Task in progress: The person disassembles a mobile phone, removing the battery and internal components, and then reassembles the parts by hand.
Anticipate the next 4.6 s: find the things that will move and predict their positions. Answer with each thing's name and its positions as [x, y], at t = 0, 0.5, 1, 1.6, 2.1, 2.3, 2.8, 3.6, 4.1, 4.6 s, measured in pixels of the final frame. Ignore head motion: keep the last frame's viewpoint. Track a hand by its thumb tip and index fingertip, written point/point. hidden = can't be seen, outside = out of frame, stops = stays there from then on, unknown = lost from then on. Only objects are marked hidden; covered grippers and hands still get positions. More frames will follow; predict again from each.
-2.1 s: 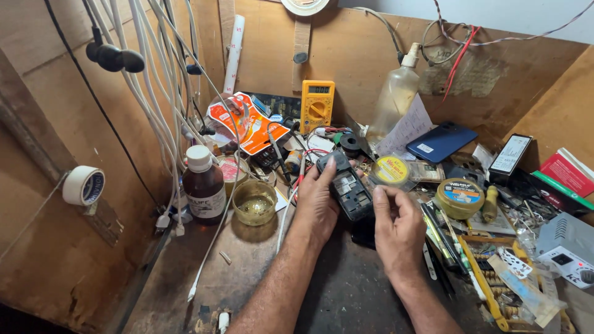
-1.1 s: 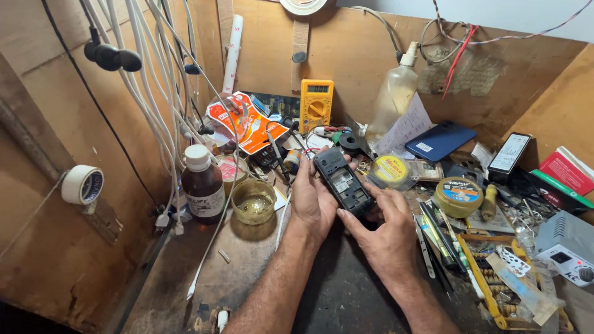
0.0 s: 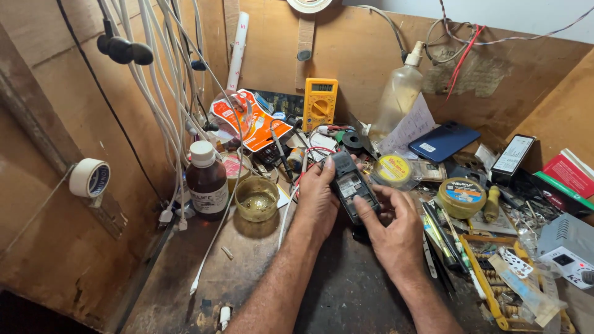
black keypad mobile phone: [352, 187] [358, 189] [365, 191] [372, 191] [372, 190] [373, 190] [370, 188] [363, 184] [366, 184] [379, 192]
left hand: [329, 157]/[348, 157] [338, 161]/[345, 161] [352, 166]/[358, 157] [361, 170]/[365, 157] [362, 171]/[364, 157] [362, 170]/[364, 156] [353, 165]/[355, 154] [330, 151]/[344, 143] [332, 158]/[347, 157] [352, 164]/[367, 163]
right hand: [356, 204]/[372, 189] [374, 200]/[375, 196] [375, 181]/[379, 174] [373, 165]/[375, 158] [375, 168]/[379, 160] [374, 167]/[378, 159] [375, 185]/[378, 177] [378, 196]/[387, 184] [371, 197]/[382, 182] [375, 190]/[382, 178]

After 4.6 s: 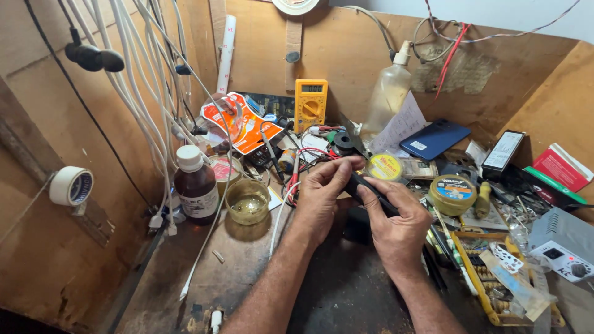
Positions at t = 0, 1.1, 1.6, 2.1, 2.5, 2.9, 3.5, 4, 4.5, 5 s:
black keypad mobile phone: [368, 191] [381, 178] [380, 191] [380, 194] [373, 194] [374, 190] [378, 182] [356, 180] [332, 192] [334, 191]
left hand: [341, 164]/[356, 163] [363, 191]/[367, 176] [362, 188]/[362, 173] [360, 187]/[363, 175] [358, 186]/[364, 175] [356, 189]/[364, 171] [346, 166]/[354, 166] [350, 192]/[345, 174] [333, 212]/[316, 167] [332, 203]/[320, 174]
right hand: [364, 189]/[371, 178] [404, 179]/[420, 165] [387, 192]/[395, 180] [376, 194]/[383, 185] [373, 192]/[379, 183] [381, 190]/[395, 172] [399, 186]/[406, 169] [406, 189]/[417, 172] [397, 190]/[400, 182] [423, 201]/[429, 202]

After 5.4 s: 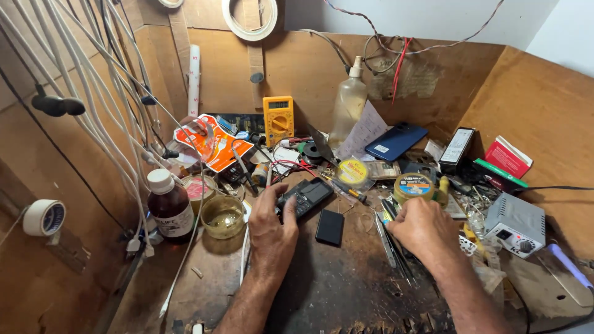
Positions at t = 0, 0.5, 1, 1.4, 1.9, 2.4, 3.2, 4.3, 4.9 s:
black pen-shaped craft knife: [394, 218] [390, 221] [362, 190] [332, 218] [343, 197] [345, 190] [340, 196] [339, 198] [345, 198]
left hand: [290, 198]/[283, 186] [285, 195]/[283, 186] [286, 194]/[289, 183] [304, 186]/[316, 187] [267, 170]/[269, 163] [307, 211]/[285, 200] [302, 215]/[277, 193] stops
right hand: [390, 229]/[400, 225] [394, 223]/[403, 220] [364, 199]/[363, 193] [334, 207]/[322, 212] [341, 206]/[335, 193] [334, 181]/[328, 175] [330, 192]/[329, 193] [327, 194]/[327, 194] [333, 194]/[332, 193]

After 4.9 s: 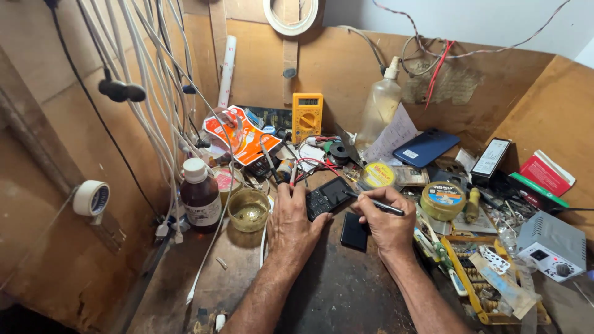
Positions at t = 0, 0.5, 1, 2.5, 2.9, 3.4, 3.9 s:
black pen-shaped craft knife: [377, 203] [378, 204] [382, 201] [350, 203] [350, 205] [351, 205] [385, 193]
left hand: [328, 218]/[305, 193] [328, 218]/[306, 190] [300, 170]/[311, 171] [322, 177]/[332, 177] [327, 178]/[334, 177] [320, 175]/[329, 173] [336, 188]/[326, 167]
right hand: [361, 198]/[361, 196] [362, 196]/[362, 194] [376, 195]/[374, 193] [351, 202]/[349, 204] [352, 199]/[351, 207] [349, 205]/[353, 208] [382, 196]/[389, 195]

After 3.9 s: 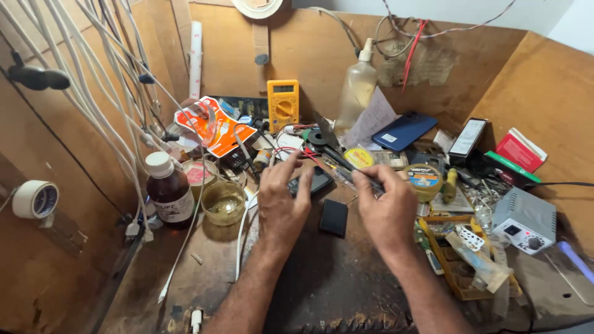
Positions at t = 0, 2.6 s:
black pen-shaped craft knife: [357, 173] [355, 208]
left hand: [307, 172]/[296, 151] [307, 181]/[298, 168]

